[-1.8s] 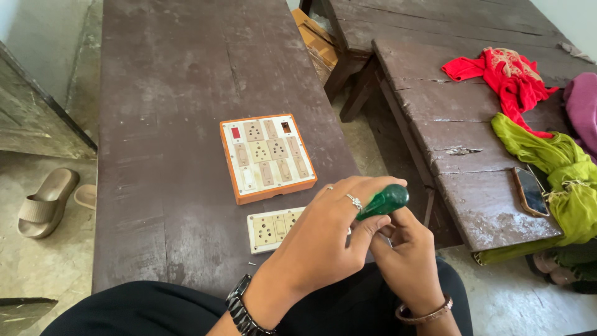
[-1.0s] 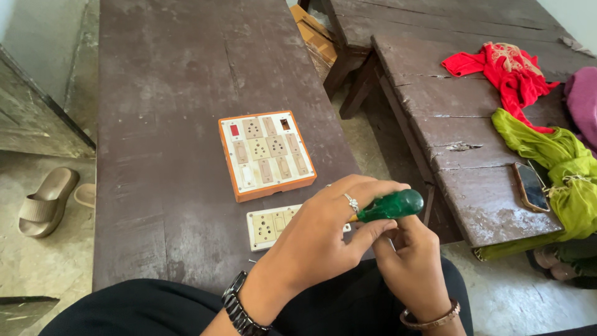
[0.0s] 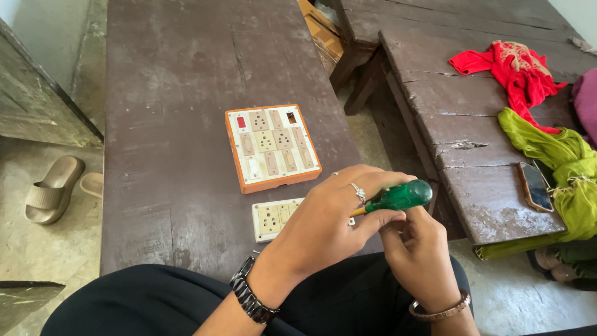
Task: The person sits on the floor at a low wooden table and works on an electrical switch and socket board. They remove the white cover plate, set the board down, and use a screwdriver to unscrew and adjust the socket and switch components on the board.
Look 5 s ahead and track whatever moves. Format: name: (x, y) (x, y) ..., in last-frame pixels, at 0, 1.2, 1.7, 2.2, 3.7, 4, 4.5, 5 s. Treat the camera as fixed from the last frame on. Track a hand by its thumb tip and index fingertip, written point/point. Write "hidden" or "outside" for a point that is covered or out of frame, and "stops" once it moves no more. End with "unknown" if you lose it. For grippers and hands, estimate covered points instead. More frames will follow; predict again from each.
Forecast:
green-handled screwdriver with yellow shaft: (392, 199) (374, 199) (368, 196) (373, 195) (538, 244) (532, 244) (541, 251) (536, 248)
left hand: (398, 217)/(409, 179) (322, 218)/(326, 217) (322, 221)/(326, 220) (323, 220)/(327, 219) (330, 223)/(327, 218) stops
right hand: (385, 223)/(384, 209) (372, 217)/(364, 196) (366, 216)/(358, 196) (368, 214)/(363, 195) (545, 247)/(559, 231) (540, 247)/(553, 230) (549, 254)/(564, 237) (542, 252)/(559, 236)

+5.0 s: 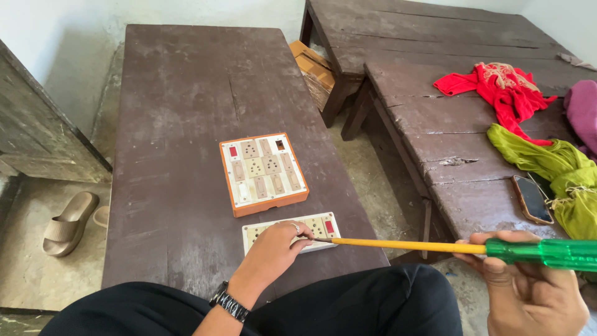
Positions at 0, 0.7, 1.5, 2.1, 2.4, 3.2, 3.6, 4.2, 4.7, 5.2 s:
green-handled screwdriver with yellow shaft: (485, 249) (434, 230) (348, 185) (340, 190) (340, 189) (352, 195) (358, 199) (342, 203) (343, 202) (364, 200)
right hand: (489, 252)/(504, 236) (416, 237)/(426, 215) (342, 195)/(344, 176) (333, 201)/(336, 186) (334, 201)/(337, 184) (349, 208)/(346, 188) (355, 211)/(352, 190) (338, 215)/(337, 196) (337, 214)/(336, 195) (360, 211)/(357, 192)

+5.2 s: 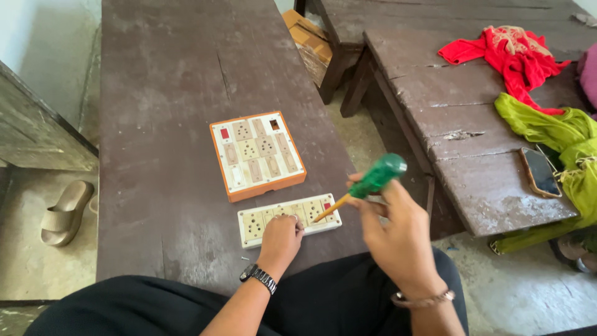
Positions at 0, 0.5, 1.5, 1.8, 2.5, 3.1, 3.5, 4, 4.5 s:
green-handled screwdriver with yellow shaft: (366, 186) (405, 209) (374, 241) (374, 242) (374, 241) (371, 242) (371, 243) (370, 244) (397, 233)
left hand: (302, 231)/(300, 231) (302, 231)/(303, 230) (305, 235)/(300, 238) (305, 235)/(302, 237) (305, 231)/(300, 232) (302, 229)/(301, 229) (305, 232)/(301, 233) (305, 230)/(300, 232) (304, 245)/(291, 201)
right hand: (362, 198)/(358, 176) (395, 222)/(399, 200) (364, 248)/(369, 234) (363, 247)/(368, 234) (364, 248)/(369, 234) (359, 250)/(365, 236) (360, 252)/(366, 237) (360, 252)/(363, 238) (383, 240)/(390, 223)

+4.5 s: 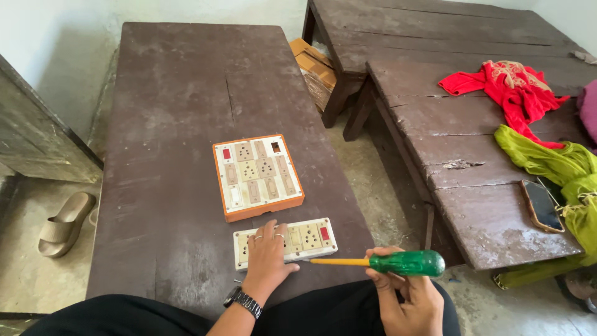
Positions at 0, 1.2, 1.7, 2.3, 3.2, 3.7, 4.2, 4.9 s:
green-handled screwdriver with yellow shaft: (387, 263) (390, 254) (388, 252) (381, 247) (381, 251) (379, 253) (378, 253) (385, 253)
left hand: (297, 269)/(286, 224) (291, 262)/(286, 222) (291, 261)/(287, 222) (296, 259)/(298, 235) (296, 256)/(299, 251) stops
right hand: (373, 270)/(381, 253) (376, 258)/(387, 240) (373, 256)/(386, 239) (367, 253)/(380, 235) (366, 254)/(378, 238) (365, 257)/(375, 240) (365, 258)/(374, 240) (371, 258)/(381, 241)

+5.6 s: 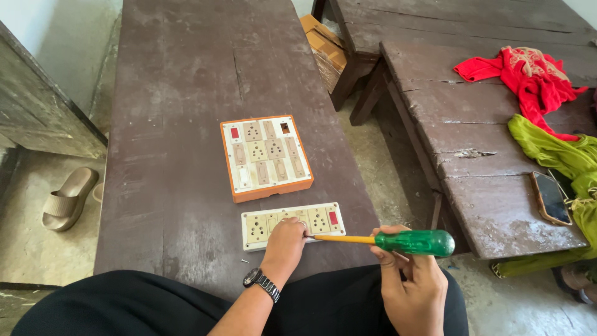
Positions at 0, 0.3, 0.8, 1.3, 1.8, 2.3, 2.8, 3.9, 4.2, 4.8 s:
green-handled screwdriver with yellow shaft: (392, 242) (382, 237) (380, 236) (388, 236) (419, 246) (411, 253) (393, 264) (381, 262) stops
right hand: (379, 245)/(386, 229) (372, 244)/(378, 228) (369, 244)/(375, 226) (376, 243)/(385, 224) (404, 250)/(415, 232) (396, 259)/(407, 239) (381, 269)/(387, 254) (371, 264)/(376, 255) stops

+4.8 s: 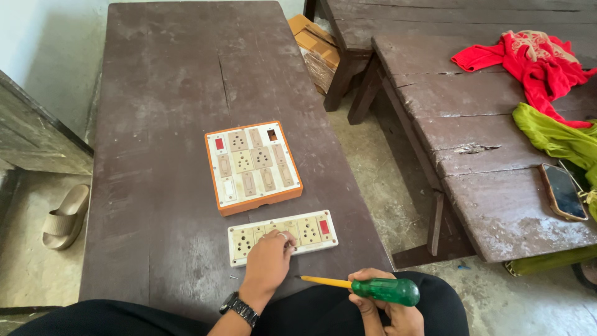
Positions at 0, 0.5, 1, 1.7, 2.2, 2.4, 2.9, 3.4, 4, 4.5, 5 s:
green-handled screwdriver with yellow shaft: (368, 287) (366, 288) (365, 290) (390, 281) (389, 277) (387, 276) (384, 278) (366, 292) (362, 271) (347, 259) (347, 249)
left hand: (291, 249)/(292, 246) (290, 261)/(293, 252) (291, 277)/(292, 250) (284, 266)/(291, 254) (286, 268)/(290, 253) (285, 269)/(290, 254) (288, 269)/(289, 253) (288, 271)/(290, 251) (290, 273)/(290, 250) (293, 274)/(291, 251) (294, 275)/(292, 251)
right hand: (355, 292)/(360, 281) (354, 293)/(360, 281) (353, 294)/(359, 283) (376, 281)/(387, 264) (373, 276)/(386, 260) (372, 275)/(385, 260) (366, 277)/(379, 263) (346, 292)/(361, 277) (337, 282)/(339, 261) (326, 273)/(333, 249) (341, 265)/(337, 243)

